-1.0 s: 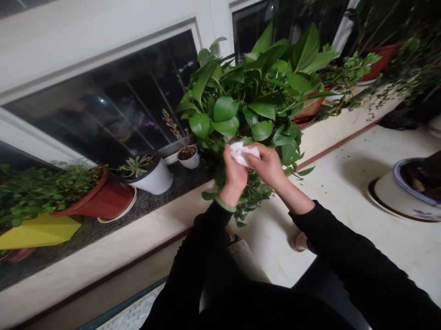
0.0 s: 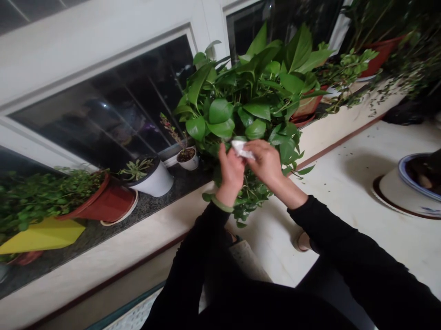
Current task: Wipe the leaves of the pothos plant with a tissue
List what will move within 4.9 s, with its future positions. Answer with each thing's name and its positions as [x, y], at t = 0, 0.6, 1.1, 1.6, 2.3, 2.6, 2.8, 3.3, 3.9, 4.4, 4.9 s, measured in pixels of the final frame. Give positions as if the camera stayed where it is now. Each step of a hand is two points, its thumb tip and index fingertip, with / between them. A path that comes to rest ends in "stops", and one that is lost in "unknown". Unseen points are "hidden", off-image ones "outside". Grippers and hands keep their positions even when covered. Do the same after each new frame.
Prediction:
white tissue: [241, 148] [248, 148] [281, 168] [277, 159] [263, 161] [275, 155] [284, 159] [280, 157] [276, 161] [289, 166] [256, 159]
left hand: [219, 143]/[242, 137] [218, 144]/[238, 140] [242, 164]/[242, 152] [264, 164]/[254, 156] [263, 155]/[260, 152] [260, 158]/[258, 155] [257, 158]/[255, 153] [262, 167]/[260, 156] [260, 168]/[262, 162] [266, 175]/[255, 165] [239, 164]/[239, 156]
right hand: [246, 155]/[239, 152] [250, 157]/[245, 151] [285, 165]/[286, 164] [283, 157]/[283, 157] [260, 156]/[260, 157] [283, 145]/[283, 146] [283, 153]/[286, 155] [288, 147]/[288, 147] [273, 167]/[277, 164] [287, 169]/[290, 165] [258, 163]/[258, 159]

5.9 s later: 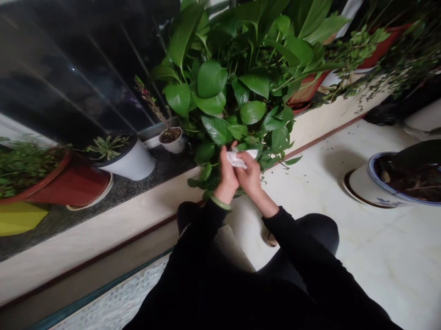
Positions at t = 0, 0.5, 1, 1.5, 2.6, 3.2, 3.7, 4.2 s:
white tissue: [239, 159] [239, 152] [237, 165] [250, 140] [242, 132] [242, 133] [255, 147] [241, 140]
left hand: [223, 146]/[239, 141] [222, 146]/[241, 141] [222, 148]/[236, 149] [229, 140]/[234, 139] [223, 127]/[237, 124] [218, 128]/[231, 125] stops
right hand: [238, 165]/[233, 160] [245, 158]/[241, 152] [243, 165]/[237, 161] [257, 135]/[251, 129] [241, 146]/[234, 130] [245, 147]/[237, 132] [260, 151]/[254, 140] [244, 154]/[233, 139]

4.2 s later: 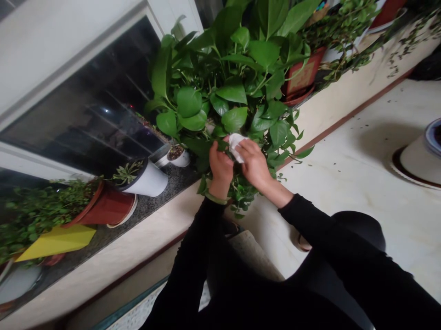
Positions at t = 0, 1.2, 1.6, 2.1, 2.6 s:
white tissue: [236, 146] [302, 119] [281, 125] [312, 140] [290, 143]
left hand: [213, 142]/[224, 135] [269, 140]/[267, 132] [264, 127]/[282, 117] [264, 125]/[283, 119] [276, 126]/[285, 122]
right hand: [242, 158]/[228, 146] [301, 121]/[295, 116] [273, 137]/[269, 127] [315, 136]/[303, 138] [289, 149]/[282, 147]

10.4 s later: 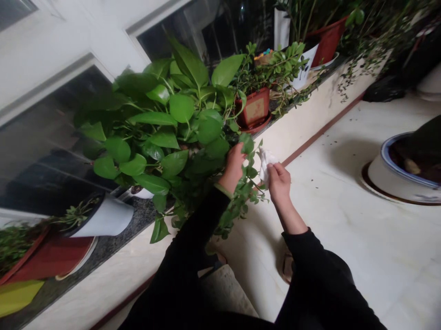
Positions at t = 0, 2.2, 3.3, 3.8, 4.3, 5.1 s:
white tissue: [266, 164] [262, 158] [245, 155] [236, 157] [278, 164] [280, 178]
right hand: [269, 163]/[266, 169] [262, 157]/[261, 157] [245, 167]/[235, 159] [243, 167]/[232, 159] [277, 166]/[272, 163] [277, 188]/[268, 179]

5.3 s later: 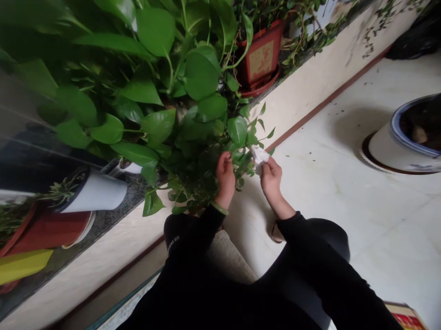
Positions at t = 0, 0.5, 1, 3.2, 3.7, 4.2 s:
white tissue: [260, 158] [261, 155] [259, 139] [256, 135] [274, 133] [258, 137]
left hand: [230, 159]/[230, 153] [232, 153]/[231, 153] [239, 138]/[242, 146] [233, 129]/[241, 129] [230, 124]/[247, 125] [237, 126]/[247, 128]
right hand: [263, 163]/[255, 156] [263, 158]/[256, 155] [261, 143]/[254, 136] [252, 147]/[244, 139] [268, 141]/[264, 132] [253, 145]/[249, 137]

